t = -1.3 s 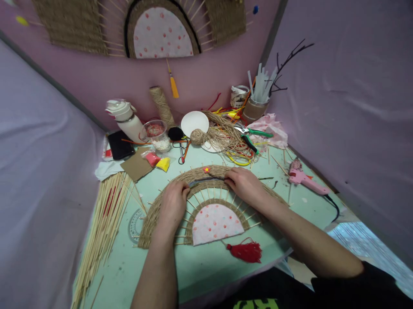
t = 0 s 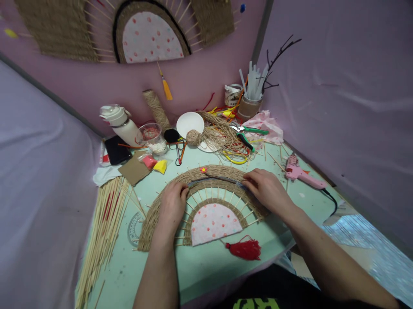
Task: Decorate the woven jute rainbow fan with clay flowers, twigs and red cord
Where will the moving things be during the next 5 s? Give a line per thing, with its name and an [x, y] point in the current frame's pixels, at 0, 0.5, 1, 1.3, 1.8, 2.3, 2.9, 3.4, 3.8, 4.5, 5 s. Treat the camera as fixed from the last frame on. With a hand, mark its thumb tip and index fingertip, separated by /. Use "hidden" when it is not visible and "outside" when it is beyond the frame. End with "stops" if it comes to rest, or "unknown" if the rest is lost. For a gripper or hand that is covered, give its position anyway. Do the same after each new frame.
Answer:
pink hot glue gun: [299, 173] [299, 173] [303, 170] [307, 169] [384, 146] [293, 173] [246, 189] [245, 189] [245, 190] [267, 169] [266, 168]
short forked brown twig: [218, 179] [218, 179] [218, 179] [218, 178] [216, 178] [213, 164] [205, 159] [205, 159] [205, 160] [217, 166] [220, 166]
left hand: [185, 187]/[188, 190] [170, 187]/[170, 186] [194, 177]/[198, 179] [195, 178]/[198, 181] [194, 179]/[198, 182] [211, 186]/[206, 184] [211, 187]/[209, 187] [211, 187]/[210, 188] [211, 188]/[210, 187] [220, 194]/[217, 193] [222, 196]/[218, 194]
right hand: [244, 180]/[244, 181] [300, 173]/[303, 169] [296, 176]/[302, 169] [304, 172]/[303, 169] [360, 162]/[376, 146] [284, 178]/[270, 184] [249, 192]/[245, 205] [248, 192]/[244, 206] [248, 192]/[243, 204] [264, 179]/[242, 177] [262, 177]/[245, 176]

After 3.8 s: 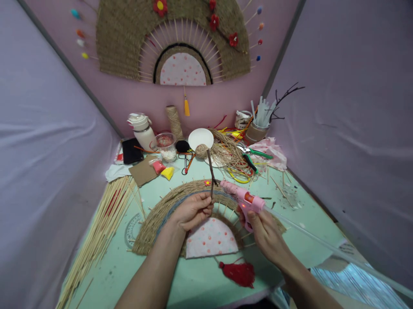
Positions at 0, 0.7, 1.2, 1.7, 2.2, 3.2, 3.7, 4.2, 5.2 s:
pink hot glue gun: [247, 203] [265, 187] [265, 186] [265, 187] [263, 186] [292, 197] [294, 199] stops
short forked brown twig: [212, 173] [222, 180] [225, 181] [224, 181] [224, 181] [217, 192] stops
left hand: [214, 200]/[212, 199] [222, 207]/[218, 206] [224, 209]/[220, 207] [223, 208]/[219, 206] [223, 208]/[220, 206] [197, 191]/[201, 195] [198, 191]/[202, 196] [199, 190]/[202, 196] [198, 190]/[202, 193]
right hand: [249, 209]/[242, 221] [264, 198]/[244, 194] [263, 196]/[248, 194] [264, 195]/[249, 196] [262, 197]/[250, 203] [293, 203]/[297, 201] [292, 196]/[295, 186] [232, 206]/[227, 199] [232, 207]/[228, 197]

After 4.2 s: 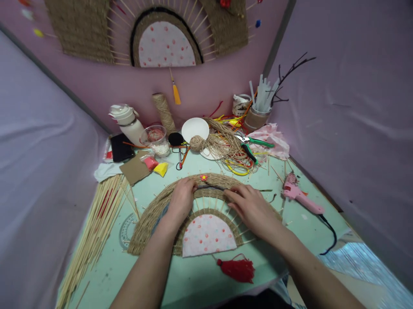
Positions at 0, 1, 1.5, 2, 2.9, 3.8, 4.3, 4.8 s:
left hand: [194, 187]/[198, 192] [193, 187]/[198, 189] [205, 203]/[213, 191] [204, 204]/[210, 191] [164, 195]/[166, 197] [182, 188]/[185, 191] [190, 184]/[192, 187] [190, 183]/[193, 186]
right hand: [229, 202]/[224, 194] [230, 203]/[225, 192] [243, 202]/[232, 192] [236, 203]/[226, 195] [266, 199]/[262, 186] [265, 203]/[261, 192] stops

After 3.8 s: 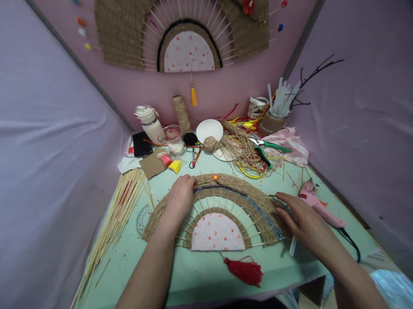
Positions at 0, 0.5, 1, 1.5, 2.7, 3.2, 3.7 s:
left hand: [194, 184]/[197, 188] [202, 182]/[203, 185] [202, 181]/[204, 184] [195, 187]/[197, 190] [235, 210]/[241, 207] [240, 210]/[248, 208] [237, 211]/[248, 212]
right hand: [278, 208]/[273, 196] [279, 210]/[275, 199] [279, 211]/[275, 198] [280, 211]/[276, 199] [258, 210]/[253, 211] [295, 169]/[290, 173] [300, 134]/[295, 134]

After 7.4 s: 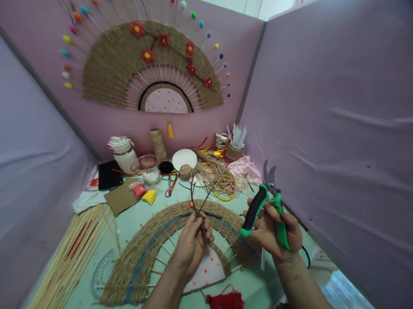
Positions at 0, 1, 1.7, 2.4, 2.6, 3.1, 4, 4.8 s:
long branching dark twig: [197, 209] [190, 211] [204, 215] [206, 217] [204, 215] [200, 209] [185, 202] [177, 210]
green-handled pruning shears: [268, 196] [230, 227] [228, 226] [228, 230] [228, 226] [251, 170] [223, 199] [251, 154]
left hand: [205, 217]/[204, 216] [198, 216]/[199, 215] [213, 226]/[214, 226] [216, 227]/[218, 228] [215, 225]/[216, 226] [213, 222]/[212, 221] [211, 205]/[204, 208] [200, 214]/[201, 221]
right hand: [280, 209]/[268, 224] [233, 246]/[223, 216] [233, 246]/[219, 222] [229, 249]/[221, 239] [229, 243]/[225, 238] [250, 176]/[253, 175] [228, 210]/[222, 202] [255, 159]/[252, 152]

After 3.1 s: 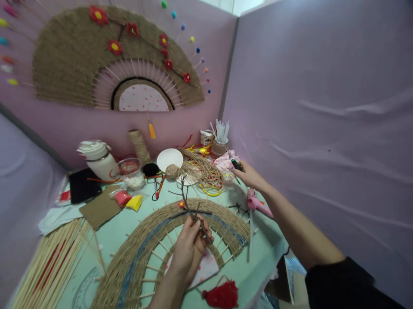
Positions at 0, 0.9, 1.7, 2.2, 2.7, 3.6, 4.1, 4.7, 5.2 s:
long branching dark twig: [188, 209] [170, 204] [164, 214] [162, 212] [174, 207] [258, 111] [238, 120] [233, 122] [233, 122]
green-handled pruning shears: [236, 164] [211, 195] [234, 148] [224, 134] stops
small thin twig cutting: [237, 207] [237, 207] [237, 207] [237, 207] [237, 207] [237, 207] [237, 207] [237, 207] [239, 198]
left hand: [202, 219]/[201, 218] [199, 203]/[193, 207] [189, 214]/[191, 221] [186, 215]/[190, 222] [198, 219]/[204, 228] [213, 227]/[212, 221] [214, 226]/[212, 223] stops
right hand: [235, 170]/[238, 169] [216, 205]/[210, 198] [238, 153]/[235, 147] [227, 137]/[228, 130] [215, 148]/[217, 143] [251, 113]/[248, 117] [230, 126]/[231, 129] [243, 192]/[242, 194] [241, 198]/[242, 202]

